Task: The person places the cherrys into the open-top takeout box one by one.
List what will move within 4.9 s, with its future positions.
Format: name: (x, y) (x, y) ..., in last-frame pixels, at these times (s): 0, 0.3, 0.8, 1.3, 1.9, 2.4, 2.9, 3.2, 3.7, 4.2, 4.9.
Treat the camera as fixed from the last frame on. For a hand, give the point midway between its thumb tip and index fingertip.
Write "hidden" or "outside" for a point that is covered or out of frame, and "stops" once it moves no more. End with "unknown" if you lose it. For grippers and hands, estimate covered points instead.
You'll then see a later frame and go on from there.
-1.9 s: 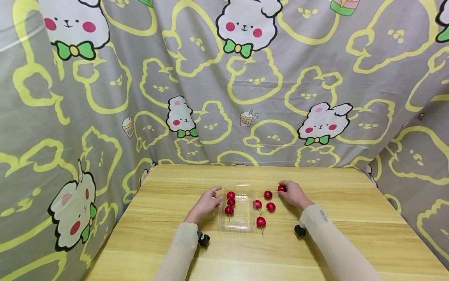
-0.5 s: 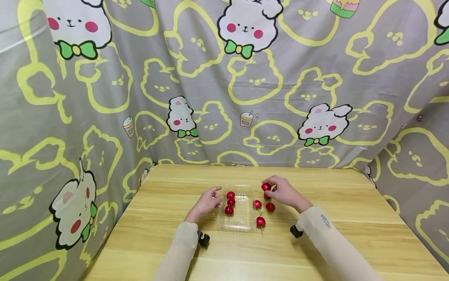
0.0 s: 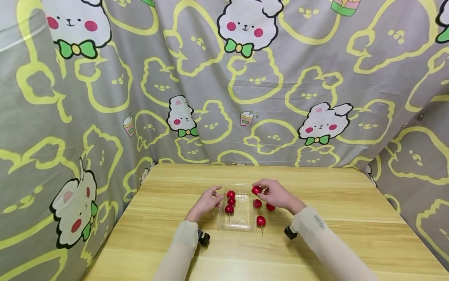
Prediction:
red cherry: (256, 190) (252, 193) (245, 199) (239, 207) (235, 215) (233, 217) (232, 218) (231, 218) (226, 221) stops
right hand: (255, 193) (250, 196) (242, 201) (237, 210) (233, 217) (231, 220) (231, 221) (231, 221) (231, 223) (230, 222) (237, 211)

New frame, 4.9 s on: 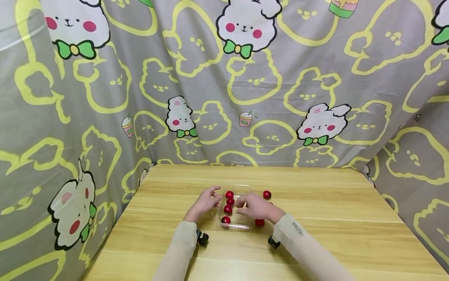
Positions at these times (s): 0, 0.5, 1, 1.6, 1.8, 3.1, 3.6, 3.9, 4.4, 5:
red cherry: (260, 222) (260, 222) (260, 222) (260, 221) (261, 222) (255, 203) (247, 199) (242, 197) (240, 197) (238, 198)
right hand: (236, 212) (255, 203) (259, 217) (259, 224) (260, 225) (254, 206) (245, 200) (241, 200) stops

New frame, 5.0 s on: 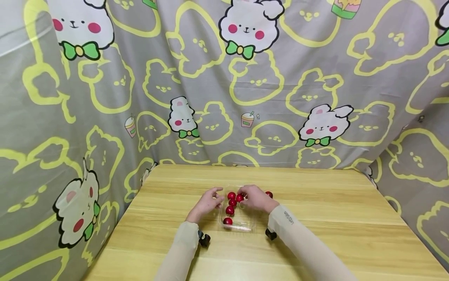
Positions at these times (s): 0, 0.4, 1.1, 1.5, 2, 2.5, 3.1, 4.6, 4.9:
right hand: (239, 201) (239, 200) (239, 199) (239, 199) (239, 199) (240, 197) (255, 193) (269, 212) (271, 211)

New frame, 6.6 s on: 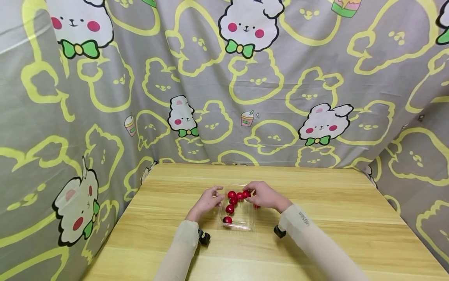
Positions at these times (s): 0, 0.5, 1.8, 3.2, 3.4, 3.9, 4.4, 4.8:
red cherry: (246, 194) (241, 199) (238, 201) stops
right hand: (245, 196) (240, 201) (238, 205) (238, 203) (239, 203) (239, 202) (245, 196) (261, 190)

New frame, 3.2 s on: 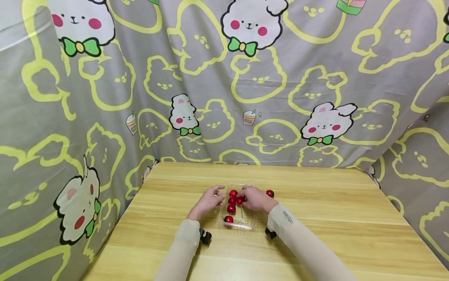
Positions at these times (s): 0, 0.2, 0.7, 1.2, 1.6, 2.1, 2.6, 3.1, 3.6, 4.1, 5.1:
dark red cherry: (270, 194) (270, 194) (270, 194) (270, 194) (270, 194) (270, 194) (270, 193) (272, 196) (272, 192) (268, 190) (248, 197)
right hand: (240, 203) (240, 202) (241, 201) (246, 196) (263, 190) (270, 194) (267, 196) (269, 198) (271, 195) (267, 192) (246, 199)

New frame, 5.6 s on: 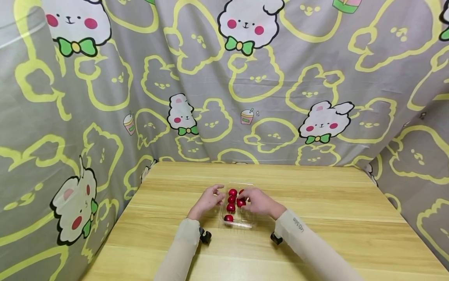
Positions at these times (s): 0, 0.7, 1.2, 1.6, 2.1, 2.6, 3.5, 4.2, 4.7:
right hand: (239, 205) (238, 210) (238, 211) (238, 211) (239, 209) (248, 197) (256, 203) (260, 199) (253, 197)

